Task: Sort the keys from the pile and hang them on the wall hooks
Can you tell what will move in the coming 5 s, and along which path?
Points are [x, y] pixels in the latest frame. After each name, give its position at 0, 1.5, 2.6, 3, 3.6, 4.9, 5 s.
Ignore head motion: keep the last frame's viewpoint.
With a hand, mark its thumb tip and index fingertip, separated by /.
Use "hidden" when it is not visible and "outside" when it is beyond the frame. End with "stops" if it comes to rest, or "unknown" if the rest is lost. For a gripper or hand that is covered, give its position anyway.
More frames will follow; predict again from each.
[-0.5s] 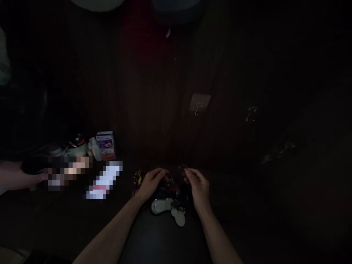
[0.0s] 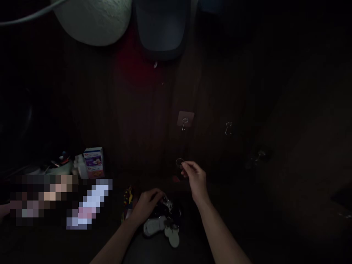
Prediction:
keys with red tag: [178, 171] [180, 148] stops
left hand: [163, 193]/[165, 200] [152, 185]/[155, 183] [148, 187]/[152, 186] [156, 194]/[161, 192] [162, 193]/[166, 191] [167, 199]/[170, 196] [166, 198]/[170, 197]
right hand: [184, 164]/[182, 165] [179, 168]/[178, 166] [174, 199]/[168, 194] [170, 199]/[168, 200] [170, 191]/[167, 191] [168, 192]/[168, 193] [169, 191]/[168, 194]

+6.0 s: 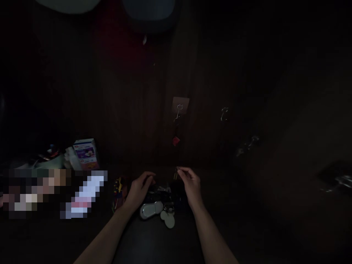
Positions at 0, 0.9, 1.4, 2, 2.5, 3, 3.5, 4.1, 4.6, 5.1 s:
keys with yellow-green tag: [176, 176] [238, 149] [240, 152] stops
dark keys with silver clasp: hidden hidden hidden hidden hidden hidden hidden [132, 180] [138, 180] [147, 183]
left hand: [153, 176]/[155, 175] [156, 177]/[157, 179] [156, 177]/[157, 180] [147, 176]/[151, 176] [138, 172]/[143, 170] [132, 175]/[135, 174] [135, 185]/[137, 187] [132, 169]/[132, 170] [138, 169]/[138, 171] [145, 173]/[143, 175]
right hand: [179, 169]/[179, 169] [244, 145]/[245, 146] [240, 149]/[242, 154] [191, 167]/[193, 169] [164, 190]/[159, 189] [166, 190]/[162, 187] [174, 182]/[171, 181] [173, 182]/[171, 182] [174, 181]/[171, 181] [167, 184]/[165, 179]

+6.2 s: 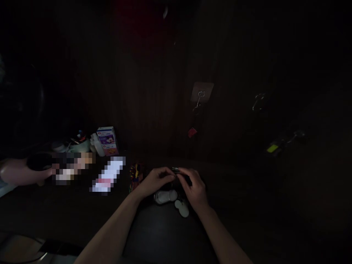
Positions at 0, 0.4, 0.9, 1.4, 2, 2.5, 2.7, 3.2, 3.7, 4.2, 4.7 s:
dark keys with silver clasp: [174, 177] [170, 171] [165, 165] [179, 141] [198, 115] [197, 116] stops
left hand: [175, 177]/[176, 179] [171, 169]/[171, 170] [167, 161]/[166, 160] [180, 137]/[179, 136] [199, 108]/[194, 107] [198, 112]/[192, 116] [195, 118]/[190, 121] [176, 146]/[174, 145] [167, 176]/[170, 173] [164, 183]/[168, 179] [163, 179]/[164, 183]
right hand: [180, 176]/[177, 170] [187, 171]/[185, 166] [198, 172]/[194, 171] [208, 170]/[204, 169] [208, 170]/[204, 169] [208, 170]/[203, 170] [207, 170]/[203, 170] [206, 172]/[202, 171] [200, 173]/[197, 173] [198, 174]/[194, 173] [201, 179]/[197, 171]

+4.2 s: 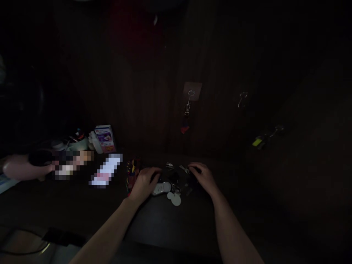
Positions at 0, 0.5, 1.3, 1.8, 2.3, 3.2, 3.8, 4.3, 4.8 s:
left hand: [159, 175]/[162, 172] [158, 172]/[159, 175] [177, 167]/[182, 165] [185, 174]/[184, 165] [187, 168]/[187, 173] [187, 170]/[185, 171] [186, 167]/[181, 169] [180, 166]/[183, 161] [182, 168]/[184, 169]
right hand: [190, 167]/[187, 166] [194, 172]/[191, 165] [193, 169]/[191, 170] [189, 164]/[187, 167] [191, 163]/[188, 162] [189, 163]/[187, 160] [186, 165]/[185, 159] [188, 165]/[191, 158] [183, 171]/[180, 159]

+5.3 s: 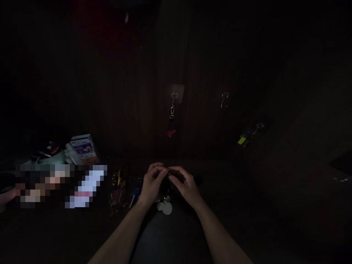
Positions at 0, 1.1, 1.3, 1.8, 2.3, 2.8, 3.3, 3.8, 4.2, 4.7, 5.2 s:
silver keys on a ring: [168, 172] [228, 146] [242, 140] [241, 138] [242, 137] [244, 137] [246, 140] stops
left hand: [166, 170]/[167, 174] [170, 174]/[170, 173] [171, 175]/[172, 175] [171, 175]/[173, 176] [171, 175]/[173, 177] [171, 175]/[173, 176] [164, 170]/[165, 168] [153, 165]/[154, 161] [163, 175]/[163, 174] stops
right hand: [170, 176]/[168, 170] [234, 144]/[234, 145] [249, 136]/[250, 137] [248, 134]/[249, 135] [249, 134]/[250, 134] [248, 140]/[249, 141] [233, 161]/[237, 159] [197, 168]/[196, 166] [180, 180]/[174, 180] [174, 186]/[162, 182] [177, 183]/[171, 188]

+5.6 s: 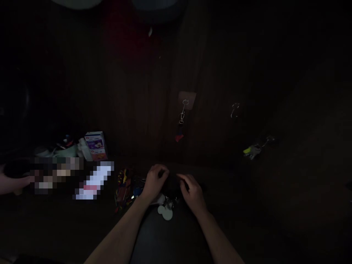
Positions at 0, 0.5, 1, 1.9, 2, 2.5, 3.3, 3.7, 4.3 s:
round-headed silver keys: [167, 176] [172, 175] [172, 174] [180, 179] [180, 179] [176, 181] [175, 186] [176, 185] [181, 184]
left hand: [167, 172]/[169, 174] [172, 172]/[173, 169] [174, 175]/[172, 166] [178, 179]/[177, 172] [178, 180]/[176, 172] [177, 179]/[174, 171] [175, 180]/[176, 180] [174, 174]/[177, 177] [182, 188]/[182, 179]
right hand: [182, 182]/[175, 177] [176, 183]/[176, 174] [178, 182]/[177, 180] [186, 174]/[182, 173] [186, 174]/[182, 174] [181, 177]/[180, 175] [178, 180]/[175, 179] [181, 178]/[179, 178] [183, 179]/[182, 177]

